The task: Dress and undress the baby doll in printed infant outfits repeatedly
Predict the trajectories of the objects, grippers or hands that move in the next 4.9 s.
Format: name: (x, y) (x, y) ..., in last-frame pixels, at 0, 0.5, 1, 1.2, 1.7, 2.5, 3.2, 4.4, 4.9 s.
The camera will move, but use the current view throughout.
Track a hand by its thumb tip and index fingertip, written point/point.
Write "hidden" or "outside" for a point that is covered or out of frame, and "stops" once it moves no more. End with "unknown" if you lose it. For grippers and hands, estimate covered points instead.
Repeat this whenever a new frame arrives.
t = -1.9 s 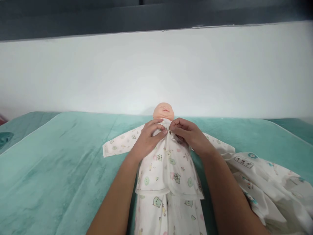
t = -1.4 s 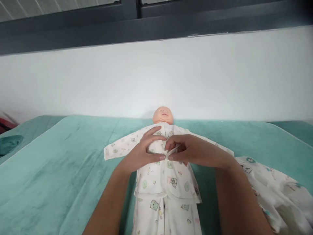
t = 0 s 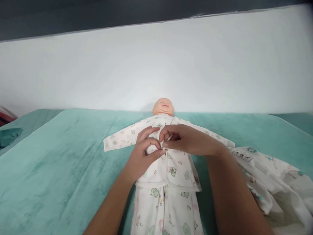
baby doll: (163, 114) (163, 114) (163, 114) (163, 114) (163, 114) (163, 114) (163, 114) (176, 116) (169, 118)
baby shirt with green animal print: (165, 157) (171, 152) (170, 152) (189, 152) (134, 149) (136, 152) (135, 150) (140, 151) (138, 154)
left hand: (164, 150)/(160, 153) (153, 142)/(146, 146) (128, 134)/(125, 134) (122, 135)/(120, 135) (116, 148)/(125, 136) (132, 127)/(134, 123) (131, 127)/(133, 128) (124, 128)/(128, 129) (129, 132)/(133, 122)
right hand: (165, 143)/(163, 146) (169, 124)/(174, 127) (171, 124)/(177, 125) (186, 124)/(189, 124) (163, 125)/(163, 119) (202, 124)/(203, 120) (147, 124)/(148, 123) (151, 121)/(154, 121) (141, 126)/(143, 124)

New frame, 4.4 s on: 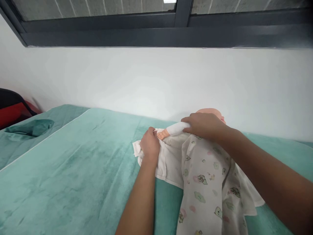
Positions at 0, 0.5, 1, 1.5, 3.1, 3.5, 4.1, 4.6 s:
baby doll: (208, 127) (197, 129) (194, 130) (194, 130) (172, 129) (183, 133) stops
baby shirt with green animal print: (169, 157) (166, 160) (164, 158) (171, 162) (232, 168) (239, 178) stops
baby pants with green animal print: (210, 189) (210, 189) (210, 189) (210, 189) (210, 189) (201, 191) (201, 196) (204, 197)
left hand: (154, 132)/(156, 133) (158, 136)/(161, 128) (155, 138)/(158, 129) (178, 137)/(184, 125) (213, 135)/(213, 132) (189, 134)/(182, 127) (193, 139)/(186, 141) (195, 140)/(186, 149)
right hand: (185, 129)/(187, 130) (173, 133)/(173, 131) (218, 148)/(213, 137) (224, 146)/(216, 136) (256, 144)/(254, 137) (209, 141)/(204, 134) (204, 145)/(207, 142) (208, 146)/(216, 154)

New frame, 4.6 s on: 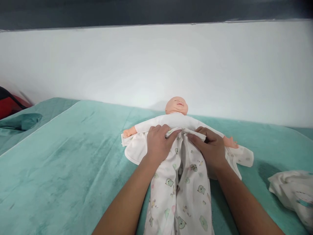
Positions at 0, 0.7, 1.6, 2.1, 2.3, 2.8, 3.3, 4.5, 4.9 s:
baby pants with green animal print: (181, 183) (180, 207) (182, 214) (184, 214) (183, 224) (184, 232) outside hidden hidden
left hand: (178, 130)/(169, 139) (175, 170)/(162, 154) (172, 199)/(161, 185) (172, 200)/(161, 186) (174, 230)/(163, 194) (167, 224)/(158, 202) outside unknown
right hand: (189, 135)/(197, 143) (196, 177)/(192, 152) (192, 201)/(199, 186) (204, 196)/(206, 188) (201, 232)/(203, 210) outside/(210, 227) outside unknown

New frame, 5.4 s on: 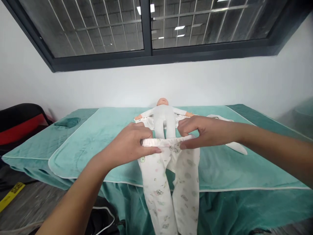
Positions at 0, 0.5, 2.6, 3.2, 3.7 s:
baby doll: (164, 116) (164, 116) (140, 113) (125, 115) (125, 114)
baby shirt with green animal print: (149, 121) (149, 121) (149, 121) (149, 121) (135, 114)
baby pants with green animal print: (170, 176) (162, 165) (166, 120) stops
left hand: (161, 150)/(143, 149) (156, 135)/(153, 136) unknown
right hand: (182, 151)/(193, 147) (169, 140)/(167, 145) (137, 98)/(139, 100) (138, 107)/(140, 109) (160, 127)/(159, 128)

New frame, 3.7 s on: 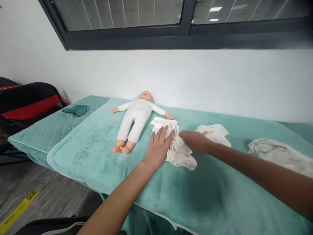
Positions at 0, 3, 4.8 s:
baby shirt with teal print: (276, 153) (270, 150) (212, 138)
baby pants with teal print: (291, 162) (311, 178) (236, 157)
left hand: (163, 145)/(174, 132) (198, 225)/(212, 219) (216, 153)/(211, 141)
right hand: (183, 139)/(182, 139) (281, 168)/(290, 155) (250, 138)/(243, 136)

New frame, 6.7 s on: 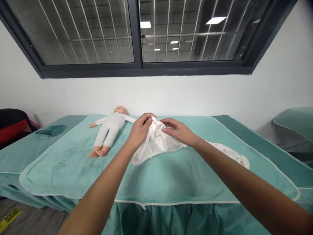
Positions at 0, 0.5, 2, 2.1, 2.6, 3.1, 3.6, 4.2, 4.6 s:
baby shirt with teal print: (156, 142) (141, 143) (156, 145) (158, 144) (157, 142) (158, 139) (156, 137) stops
left hand: (151, 119)/(155, 119) (115, 109)/(125, 106) (134, 128)/(141, 123) (135, 128)/(142, 122) (136, 126)/(134, 126) (149, 132)/(151, 129) (151, 129)/(148, 125) (153, 127)/(149, 124) (153, 132)/(149, 128)
right hand: (163, 130)/(160, 124) (155, 122)/(150, 121) (175, 124)/(173, 120) (177, 123)/(174, 120) (183, 126)/(183, 124) (166, 131)/(164, 130) (160, 130)/(163, 123) (161, 128)/(164, 122) (161, 130)/(162, 128)

